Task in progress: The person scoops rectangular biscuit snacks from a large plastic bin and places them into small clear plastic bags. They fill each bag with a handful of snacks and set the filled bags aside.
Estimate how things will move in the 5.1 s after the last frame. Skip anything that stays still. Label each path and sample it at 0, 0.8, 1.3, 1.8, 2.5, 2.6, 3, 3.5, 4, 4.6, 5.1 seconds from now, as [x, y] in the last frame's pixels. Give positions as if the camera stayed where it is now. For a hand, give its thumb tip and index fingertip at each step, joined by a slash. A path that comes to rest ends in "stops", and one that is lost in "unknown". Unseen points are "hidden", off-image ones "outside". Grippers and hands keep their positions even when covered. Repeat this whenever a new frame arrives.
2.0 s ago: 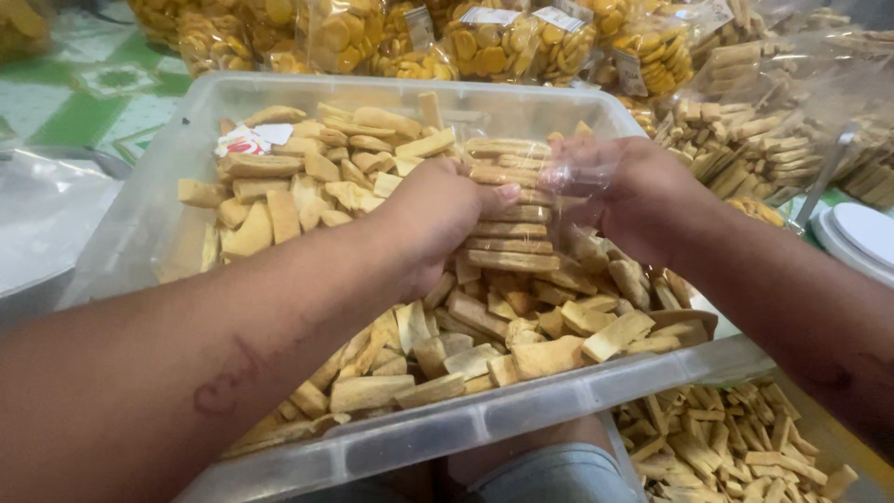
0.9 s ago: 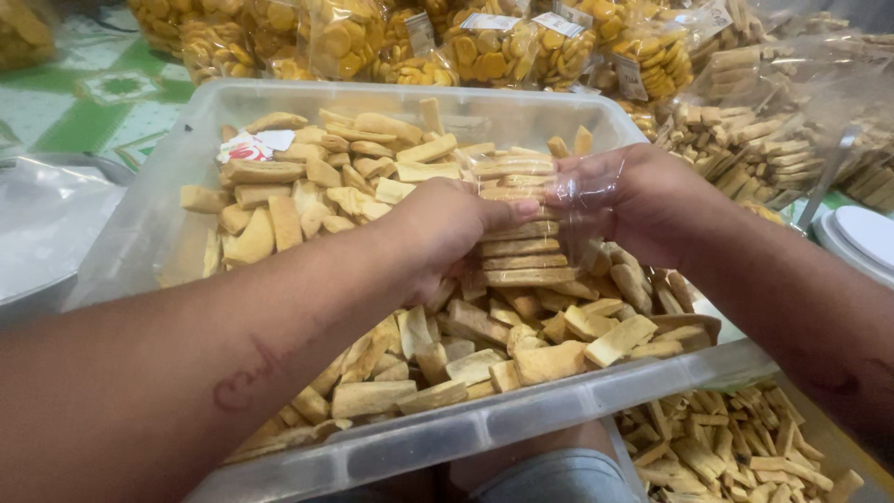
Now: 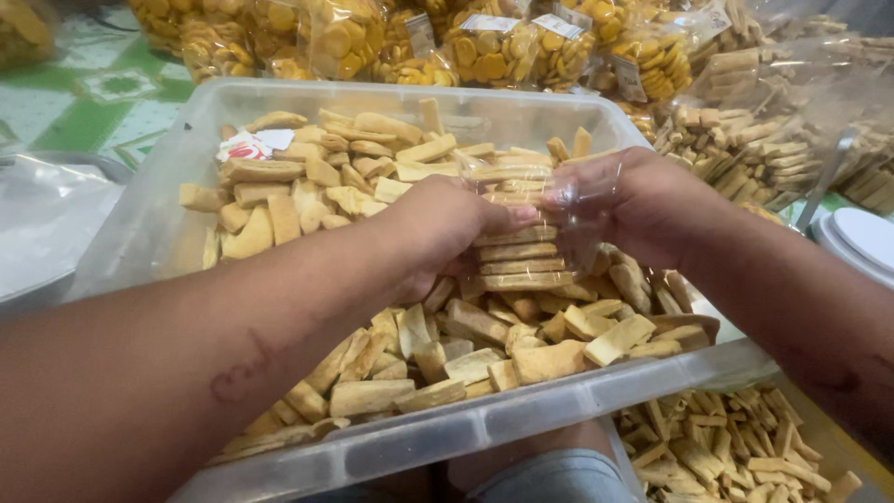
clear plastic bag of stacked biscuits: [525, 221] [456, 185] [425, 126] [462, 124] [521, 174] [523, 181] [507, 172] [511, 191] [507, 200] [501, 208] [497, 222]
rectangular biscuit stick: hidden [587, 184] [607, 130] [606, 102] [541, 132] [535, 137] [510, 134] [507, 152] hidden hidden hidden
left hand: [527, 214]/[529, 213] [471, 178]/[434, 152] [440, 90]/[427, 83] [441, 71]/[443, 82] [511, 126]/[523, 149] [513, 127]/[526, 151] [497, 125]/[505, 144] [501, 143]/[509, 159] [496, 142]/[506, 162] [496, 155]/[500, 173] [501, 162]/[503, 177]
right hand: [559, 183]/[554, 203] [615, 162]/[620, 163] [635, 104]/[627, 111] [643, 103]/[635, 102] [584, 146]/[562, 132] [577, 148]/[556, 135] [569, 143]/[538, 130] [546, 195]/[518, 150] [565, 188]/[551, 195] [552, 190]/[531, 189] [580, 200]/[564, 202]

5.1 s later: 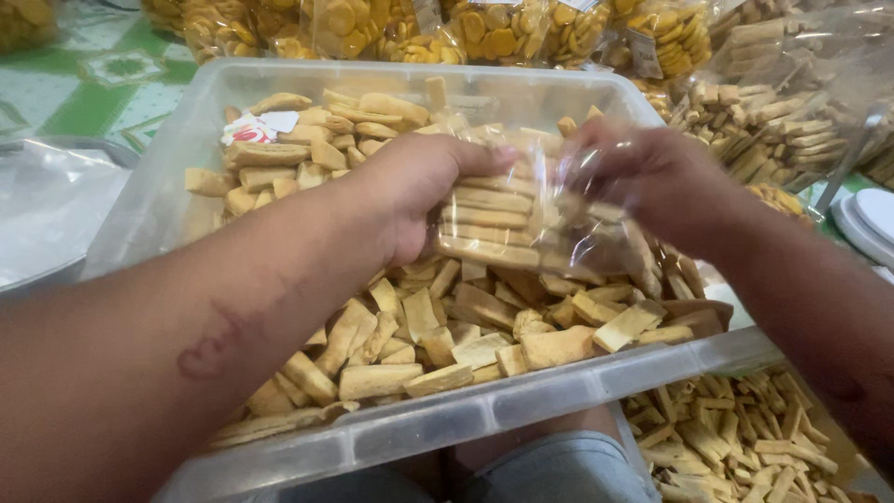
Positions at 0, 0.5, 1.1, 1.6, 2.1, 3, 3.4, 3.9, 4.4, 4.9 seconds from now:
clear plastic bag of stacked biscuits: [506, 207] [467, 129] [471, 117] [497, 129] [525, 141] [482, 173] [474, 173] [457, 140] [464, 147] [467, 153]
rectangular biscuit stick: hidden hidden hidden [515, 61] [512, 73] [470, 109] [459, 107] hidden hidden hidden
left hand: [510, 145]/[512, 161] [443, 59]/[454, 83] [440, 51]/[453, 74] [468, 52]/[480, 80] [495, 69]/[507, 103] [478, 103]/[495, 126] [481, 99]/[496, 124] [455, 65]/[465, 86] [466, 76]/[472, 99] [467, 76]/[478, 96]
right hand: [591, 185]/[575, 187] [639, 185]/[622, 167] [681, 41]/[676, 43] [570, 64]/[559, 51] [553, 96]/[567, 84] [540, 165]/[511, 143] [525, 160]/[513, 158] [641, 109]/[624, 95] [607, 195]/[604, 179] [590, 210]/[582, 204]

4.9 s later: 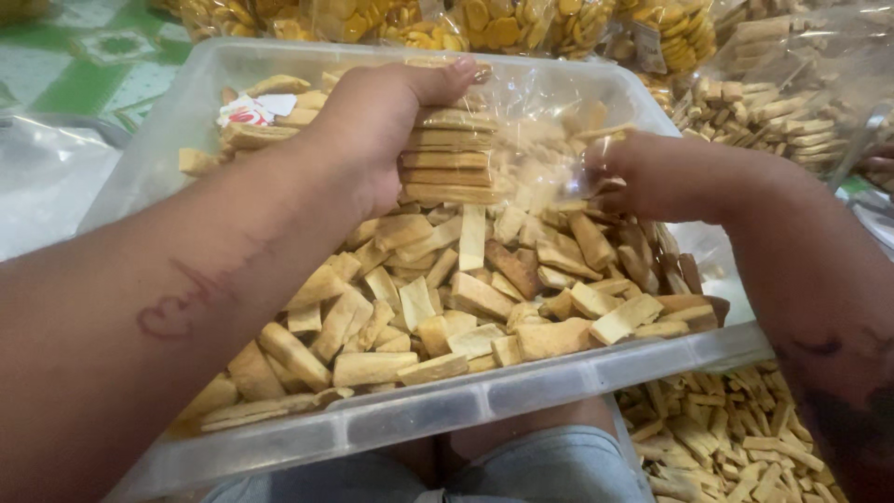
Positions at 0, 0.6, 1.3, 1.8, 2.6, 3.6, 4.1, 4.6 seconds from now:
clear plastic bag of stacked biscuits: [468, 140] [459, 109] [487, 124] [489, 118] [493, 129] [496, 145] [482, 123] [486, 113]
rectangular biscuit stick: hidden [657, 61] [617, 30] [601, 43] [552, 71] [539, 93] [509, 65] [490, 57]
left hand: [470, 59]/[481, 81] [432, 30]/[461, 49] [467, 46]/[494, 65] [465, 29]/[490, 52] [493, 45]/[502, 65] [516, 85]/[523, 106] [466, 50]/[476, 73] [441, 36]/[456, 61]
right hand: [590, 201]/[582, 196] [680, 23]/[676, 29] [650, 48]/[662, 42] [639, 54]/[648, 52] [602, 83]/[579, 71] [575, 102]/[551, 96] [624, 40]/[588, 58] [647, 50]/[633, 48]

